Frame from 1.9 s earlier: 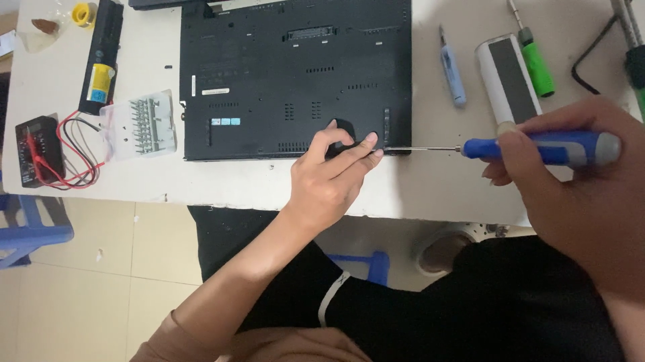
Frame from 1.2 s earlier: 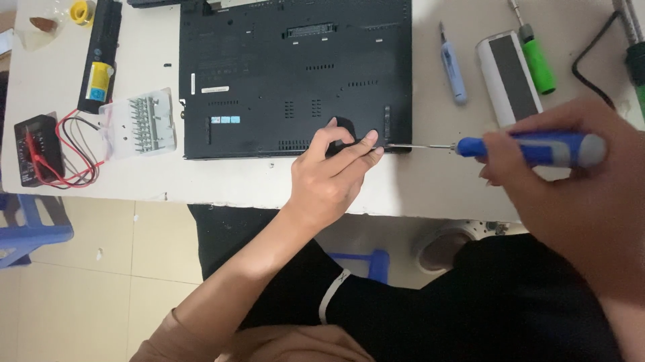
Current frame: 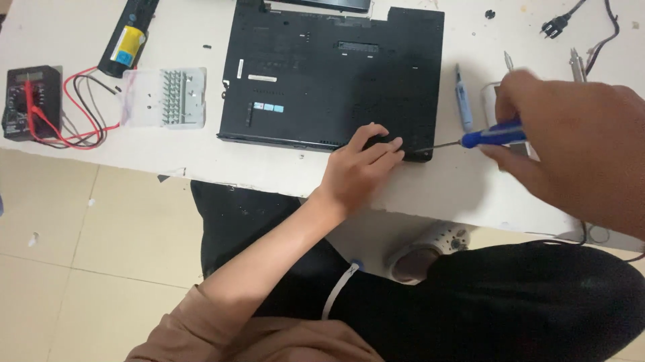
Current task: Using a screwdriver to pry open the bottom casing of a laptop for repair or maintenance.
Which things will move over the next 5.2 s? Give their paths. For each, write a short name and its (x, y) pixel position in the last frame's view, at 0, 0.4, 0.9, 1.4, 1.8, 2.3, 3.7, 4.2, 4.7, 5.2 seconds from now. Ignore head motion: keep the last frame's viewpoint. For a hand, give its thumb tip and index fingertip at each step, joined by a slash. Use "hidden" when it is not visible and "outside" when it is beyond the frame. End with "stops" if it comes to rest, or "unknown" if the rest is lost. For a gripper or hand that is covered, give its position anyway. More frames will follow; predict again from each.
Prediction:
blue-handled screwdriver: (484, 138) (480, 146) (466, 146) (451, 152) (462, 149) (455, 148) (470, 151) (457, 157) (453, 154) (493, 150)
right hand: (486, 152)/(515, 120) (489, 143)/(530, 125) (470, 137)/(521, 142) (457, 151)/(514, 176) (470, 159)/(509, 166) (520, 152)/(510, 171) (471, 144)/(527, 164) (503, 164)/(512, 173) (511, 153)/(494, 155) (492, 122)/(535, 170)

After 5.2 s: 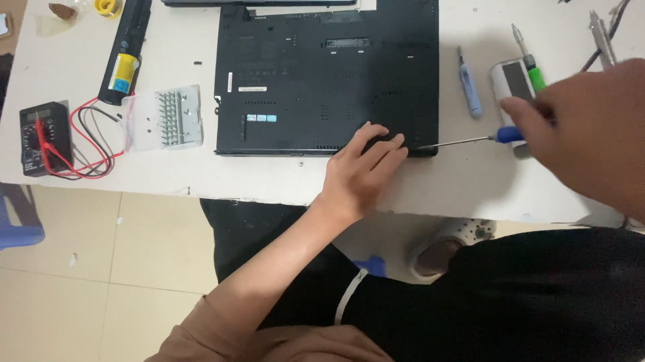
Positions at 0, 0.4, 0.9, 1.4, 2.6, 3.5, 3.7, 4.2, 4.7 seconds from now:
blue-handled screwdriver: (504, 135) (530, 138) (528, 151) (535, 156) (454, 153) (411, 98) (426, 90) (429, 91) (428, 95)
left hand: (389, 147)/(402, 149) (410, 153)/(408, 144) (416, 151)/(423, 148) (421, 157)/(414, 135) (237, 156)/(247, 172) (340, 130)/(332, 132) (348, 136)/(344, 139) (358, 144)/(354, 141) (358, 144)/(356, 142)
right hand: (500, 104)/(554, 153) (535, 101)/(573, 157) (541, 120)/(547, 156) (549, 123)/(540, 163) (460, 149)/(468, 152) (405, 106)/(425, 101) (421, 97)/(438, 93) (421, 99)/(444, 96) (422, 101)/(442, 104)

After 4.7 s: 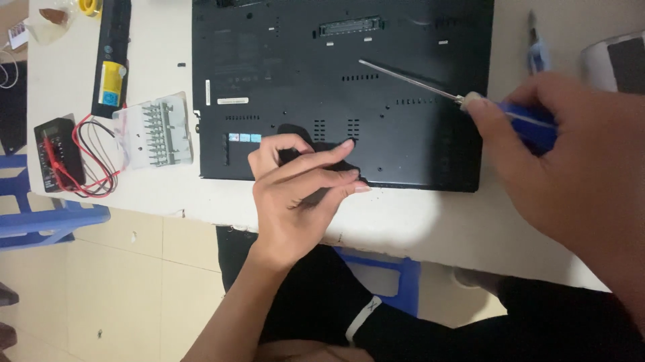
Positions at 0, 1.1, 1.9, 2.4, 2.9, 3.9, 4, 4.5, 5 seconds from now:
blue-handled screwdriver: (474, 102) (491, 104) hidden hidden (340, 154) (553, 74) (553, 75) (534, 104) (538, 231)
black laptop with stickers on its base: (341, 84) (341, 84) (341, 84) (341, 84) (341, 84) (339, 80) (337, 78) (349, 99) (368, 156)
left hand: (363, 178)/(360, 177) (197, 161)/(219, 168) (96, 155)/(102, 150) (107, 144)/(110, 136) (105, 140)/(107, 141) (184, 135)/(198, 140) (180, 134)/(195, 142) (187, 135)/(201, 148) (261, 247)/(283, 246)
right hand: (461, 113)/(497, 113) (417, 159)/(512, 129) unknown

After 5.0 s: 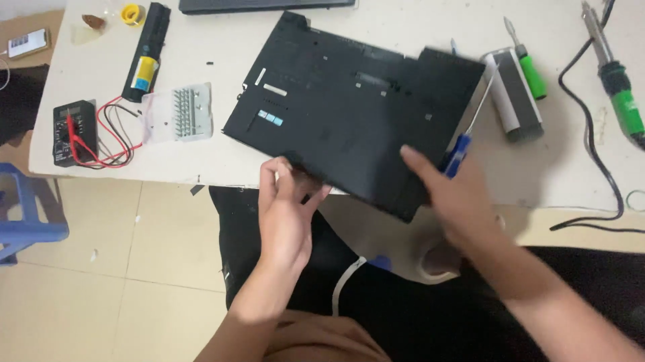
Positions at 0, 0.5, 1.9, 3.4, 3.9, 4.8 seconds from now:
blue-handled screwdriver: (464, 143) (498, 128) (356, 199) (406, 109) (399, 108) (391, 110)
black laptop with stickers on its base: (353, 116) (336, 117) (336, 118) (328, 109) stops
left hand: (277, 169)/(294, 168) (266, 135)/(279, 157) (292, 73)/(290, 83) (297, 143)/(292, 144) (307, 144)/(306, 145) (311, 156)/(302, 148)
right hand: (400, 143)/(430, 143) (460, 135)/(466, 165) (343, 239)/(355, 225) (371, 134)/(391, 139) (362, 148)/(393, 138) (363, 143)/(392, 133)

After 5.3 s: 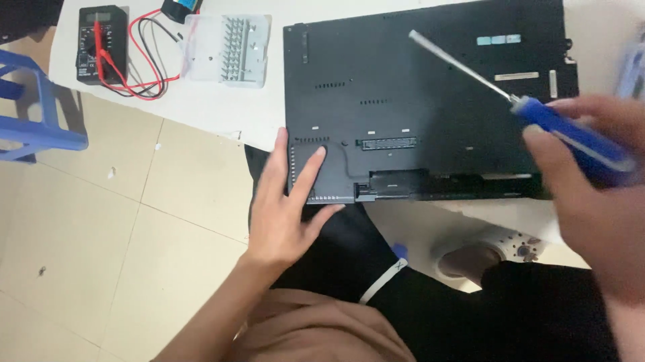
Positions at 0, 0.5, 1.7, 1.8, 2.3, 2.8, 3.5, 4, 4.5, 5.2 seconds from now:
blue-handled screwdriver: (532, 110) (539, 135) (493, 153) (491, 153) (513, 146) (477, 130) (517, 122) (530, 120) (546, 123) (533, 131)
left hand: (337, 202)/(321, 151) (303, 193)/(317, 157) (311, 176)/(374, 157) (316, 175)/(374, 157) (321, 175)/(374, 158) (330, 178)/(374, 158) (345, 185)/(385, 159) (344, 189)/(384, 156) (338, 173)/(393, 155) (324, 175)/(395, 167)
right hand: (527, 137)/(557, 103) (533, 160)/(564, 120) (502, 137)/(525, 118) (499, 135)/(520, 120) (478, 135)/(499, 123) (430, 148)/(456, 119) (472, 110)/(487, 108) (491, 105)/(503, 105) (512, 104)/(520, 109) (490, 113)/(509, 104)

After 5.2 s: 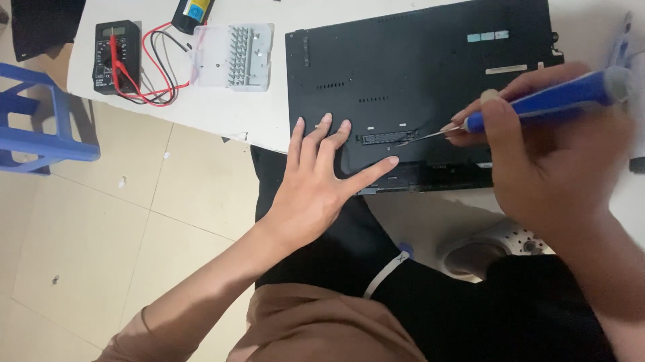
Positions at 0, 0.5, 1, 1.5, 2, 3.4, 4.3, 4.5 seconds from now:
blue-handled screwdriver: (516, 112) (503, 111) (496, 111) (447, 108) (412, 90) (439, 121) (445, 128) (440, 128)
right hand: (475, 97)/(493, 88) (469, 103)/(490, 83) (461, 105)/(482, 85) (408, 132)/(457, 32) (407, 56)/(435, 48) (419, 141)/(403, 62) (435, 147)/(462, 119) (485, 152)/(449, 107)

